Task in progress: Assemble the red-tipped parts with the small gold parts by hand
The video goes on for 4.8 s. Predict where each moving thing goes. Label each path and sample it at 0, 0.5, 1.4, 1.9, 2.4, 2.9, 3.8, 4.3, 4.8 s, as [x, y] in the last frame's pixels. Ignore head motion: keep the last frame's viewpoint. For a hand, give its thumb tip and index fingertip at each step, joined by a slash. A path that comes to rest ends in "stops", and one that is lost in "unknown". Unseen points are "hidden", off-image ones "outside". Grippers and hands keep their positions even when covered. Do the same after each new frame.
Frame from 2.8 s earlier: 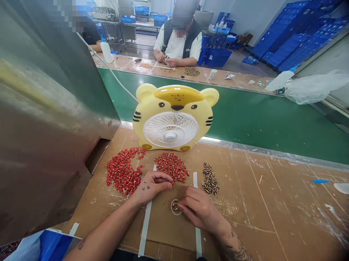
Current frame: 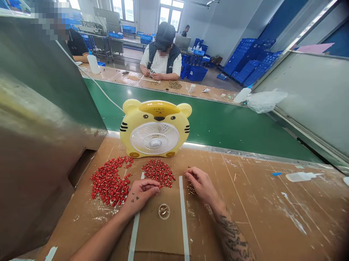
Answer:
small red-tipped part: [160, 188] [159, 185] [159, 185] [159, 186] [159, 187] [145, 176] hidden hidden hidden
small gold part: [185, 173] [161, 184] [160, 184] [160, 185] [159, 186] hidden hidden hidden hidden
left hand: [161, 189]/[160, 186] [158, 186]/[160, 185] [157, 187]/[160, 185] [157, 187]/[159, 185] [157, 188]/[159, 186] [145, 178]/[148, 175] [131, 178]/[135, 179] [158, 188]/[157, 184] [160, 194]/[159, 189]
right hand: [186, 173]/[184, 177] [165, 184]/[162, 186] [163, 184]/[161, 188] [162, 186]/[159, 187] [162, 186]/[159, 190] [177, 175]/[175, 178] [168, 207]/[169, 211] [166, 208]/[167, 213] [167, 208]/[169, 216]

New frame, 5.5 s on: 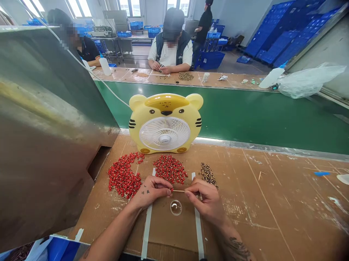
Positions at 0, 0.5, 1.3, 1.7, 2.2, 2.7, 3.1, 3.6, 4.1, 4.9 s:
thin wooden glue stick: [180, 191] [181, 203] [177, 208] stops
small red-tipped part: [172, 191] [171, 189] [169, 189] [169, 186] [172, 186] [171, 187] [172, 186] [172, 186] [173, 188] [165, 167]
small gold part: hidden hidden hidden [193, 176] [175, 183] [173, 185] [173, 186] [174, 185] [173, 188] hidden
left hand: [173, 193]/[173, 189] [172, 191]/[172, 187] [171, 189]/[170, 186] [171, 188]/[171, 185] [172, 188]/[173, 185] [170, 187]/[174, 185] [171, 186]/[175, 186] [172, 188]/[175, 187] [172, 189]/[174, 188] [161, 168]/[166, 165]
right hand: [187, 191]/[188, 196] [183, 199]/[189, 204] [200, 172]/[198, 177] [195, 176]/[193, 178] [176, 185]/[174, 183] [174, 188]/[172, 187] [175, 188]/[171, 189] [175, 187]/[172, 187] [174, 189]/[172, 192] [187, 182]/[184, 182]

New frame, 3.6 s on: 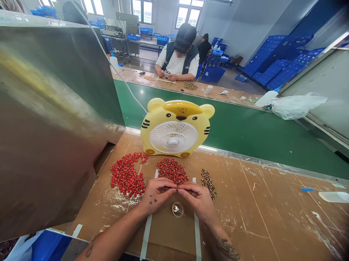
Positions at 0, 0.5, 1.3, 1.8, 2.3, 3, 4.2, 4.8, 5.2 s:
thin wooden glue stick: [179, 210] [179, 210] [179, 210] [179, 211] [177, 209] [179, 207] [183, 197] [182, 198] [179, 209]
small red-tipped part: [177, 188] [177, 191] [170, 170] hidden hidden hidden hidden hidden hidden
small red-tipped part: hidden hidden hidden hidden hidden [170, 189] [173, 196] stops
left hand: [177, 190]/[179, 190] [176, 191]/[178, 191] [166, 170]/[170, 168] [148, 186]/[150, 186] [149, 184]/[151, 189] [172, 188]/[170, 186] [174, 197]/[174, 195] stops
right hand: [179, 190]/[177, 189] [178, 191]/[176, 194] [191, 185]/[187, 186] [185, 214]/[183, 216] [180, 208]/[180, 214] [183, 208]/[185, 215] [189, 197]/[190, 203] [189, 196]/[193, 204] [204, 185]/[202, 188]

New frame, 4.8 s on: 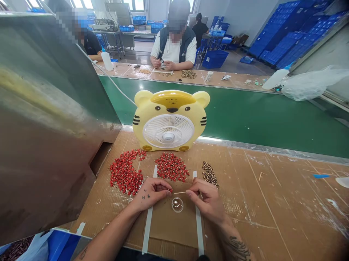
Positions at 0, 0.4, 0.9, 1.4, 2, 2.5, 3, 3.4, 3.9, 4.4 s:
thin wooden glue stick: [181, 193] [179, 204] stops
small red-tipped part: [172, 193] [171, 191] [171, 190] [170, 187] [171, 188] [171, 189] [169, 163] hidden hidden hidden
left hand: [173, 193]/[173, 192] [172, 192]/[171, 190] [171, 191]/[171, 189] [171, 189]/[171, 186] [172, 189]/[175, 189] [172, 189]/[173, 190] [167, 166]/[172, 165] [141, 169]/[145, 170] [146, 185]/[147, 190] [150, 185]/[150, 192]
right hand: [188, 191]/[192, 199] [204, 179]/[202, 182] [205, 170]/[202, 174] [181, 190]/[174, 190] [174, 189]/[173, 191] [173, 188]/[173, 191] [189, 180]/[187, 177] [186, 205]/[186, 204] [183, 202]/[183, 205] [181, 205]/[181, 210]

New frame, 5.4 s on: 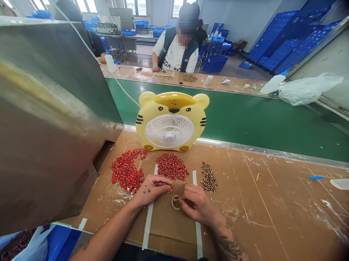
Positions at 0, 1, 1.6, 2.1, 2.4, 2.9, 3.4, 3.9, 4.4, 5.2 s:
thin wooden glue stick: [178, 199] [180, 187] [180, 187] [184, 200] [177, 201] [178, 201] [182, 189] [181, 187] [178, 201] [178, 201]
right hand: [181, 199]/[183, 205] [187, 187]/[185, 193] [187, 186]/[190, 196] [190, 196]/[191, 202] [180, 201]/[179, 206] [181, 200]/[182, 207] [190, 189]/[187, 193] [188, 186]/[189, 194] [199, 180]/[199, 184] [187, 182]/[188, 183]

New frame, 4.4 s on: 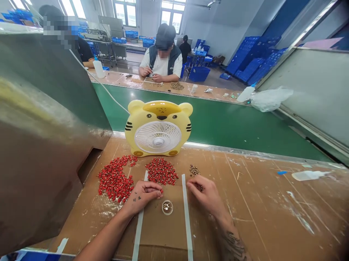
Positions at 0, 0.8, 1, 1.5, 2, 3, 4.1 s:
small red-tipped part: [162, 192] [161, 191] [161, 191] [161, 192] [161, 191] [156, 180] hidden
small gold part: hidden [176, 187] [168, 189] [164, 190] [163, 190] hidden hidden
left hand: [163, 193]/[162, 191] [163, 193]/[162, 190] [163, 193]/[162, 190] [162, 193]/[164, 190] [162, 194]/[163, 190] [156, 181]/[159, 179] [135, 187]/[137, 191]
right hand: [188, 183]/[188, 186] [177, 186]/[177, 187] [169, 190]/[169, 191] [165, 192]/[164, 192] [165, 192]/[163, 190] [173, 183]/[172, 181] [170, 204]/[170, 209]

